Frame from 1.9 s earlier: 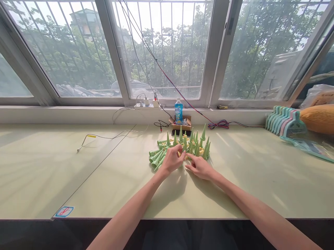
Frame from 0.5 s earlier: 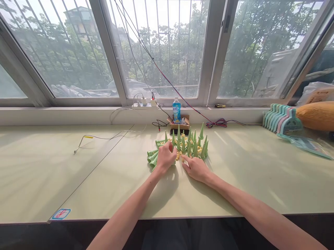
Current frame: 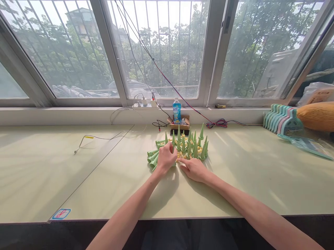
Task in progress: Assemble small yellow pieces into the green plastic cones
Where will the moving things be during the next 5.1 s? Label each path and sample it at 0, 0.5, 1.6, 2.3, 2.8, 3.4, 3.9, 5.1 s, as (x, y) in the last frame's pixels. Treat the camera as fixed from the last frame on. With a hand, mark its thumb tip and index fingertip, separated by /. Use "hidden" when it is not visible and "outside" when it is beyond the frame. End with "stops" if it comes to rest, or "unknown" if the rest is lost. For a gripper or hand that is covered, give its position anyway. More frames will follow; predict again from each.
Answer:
green plastic cone: hidden hidden (180, 159) (180, 155) (180, 155) stops
small yellow piece: (178, 160) (180, 163) (185, 159) (186, 159) (185, 159) (185, 159) (185, 158) (187, 159)
left hand: (175, 149)/(172, 152) (176, 150)/(173, 153) (182, 150)/(181, 155) (182, 154)/(183, 157) (182, 154)/(183, 157) (181, 154)/(182, 157) (183, 152)/(182, 157) (184, 155)/(183, 159)
right hand: (182, 165)/(178, 160) (181, 165)/(180, 164) (187, 160)/(187, 164) (188, 161)/(190, 164) (188, 161)/(188, 165) (188, 160)/(188, 163) (188, 159)/(187, 161) (187, 160)/(189, 166)

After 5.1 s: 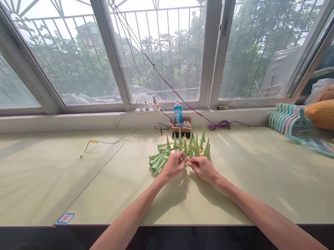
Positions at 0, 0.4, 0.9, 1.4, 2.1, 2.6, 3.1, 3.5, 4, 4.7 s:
green plastic cone: (184, 156) (185, 156) (186, 154) (187, 159) (189, 165) (188, 157) (187, 154) (189, 156) stops
small yellow piece: (188, 163) (189, 162) (190, 159) (190, 158) (192, 156) (192, 154) (191, 156) stops
left hand: (186, 159)/(185, 163) (188, 159)/(187, 163) (181, 147)/(185, 154) (188, 152)/(187, 158) (191, 156)/(189, 153) (183, 147)/(183, 153) (184, 147)/(188, 167) (188, 150)/(189, 166) (193, 157)/(188, 163) (192, 158)/(192, 157)
right hand: (189, 163)/(191, 169) (190, 162)/(195, 170) (191, 158)/(193, 165) (192, 158)/(195, 163) (192, 155)/(198, 164) (193, 154)/(197, 162) (193, 156)/(194, 161) (194, 155)/(196, 161) (195, 153)/(199, 163) (194, 153)/(199, 162)

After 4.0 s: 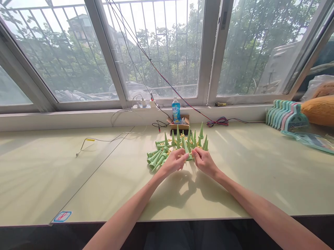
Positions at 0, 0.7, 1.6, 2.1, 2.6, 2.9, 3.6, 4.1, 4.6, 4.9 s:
green plastic cone: (187, 151) (187, 151) (189, 156) (189, 153) (188, 150) (187, 153) (187, 151) (188, 152) (190, 156) (190, 158)
left hand: (190, 154)/(186, 159) (189, 155)/(190, 153) (190, 152)/(184, 161) (192, 156)/(191, 154) (190, 154)/(185, 149) (183, 144)/(183, 158) (191, 154)/(186, 160) (190, 155)/(190, 150) (189, 151)/(188, 165) (191, 153)/(187, 163)

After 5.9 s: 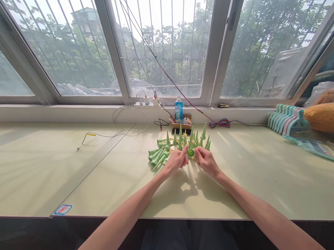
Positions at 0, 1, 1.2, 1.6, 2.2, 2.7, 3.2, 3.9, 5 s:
left hand: (188, 145)/(187, 164) (194, 158)/(193, 158) (191, 150)/(189, 149) (191, 150)/(188, 164) (194, 156)/(189, 154) (186, 145)/(186, 161) (189, 148)/(190, 163) (192, 159)/(195, 155) (192, 150)/(191, 150)

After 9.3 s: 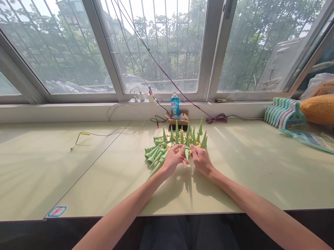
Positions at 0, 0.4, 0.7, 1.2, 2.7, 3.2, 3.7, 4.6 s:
green plastic cone: (187, 153) (188, 151) (185, 151) (180, 147) (172, 145) hidden hidden hidden
small yellow piece: (190, 150) (192, 151) (190, 150) (183, 149) hidden hidden hidden hidden
left hand: (188, 146)/(188, 149) (192, 156)/(193, 149) (192, 154)/(192, 149) (185, 151)/(184, 152) (175, 145)/(174, 142) (180, 146)/(175, 155) (182, 147)/(177, 157) (184, 148)/(180, 157)
right hand: (191, 145)/(193, 157) (192, 143)/(197, 156) (191, 144)/(196, 156) (190, 147)/(191, 155) (185, 159)/(181, 156) (186, 160)/(185, 161) (186, 160)/(185, 159) (185, 153)/(184, 154)

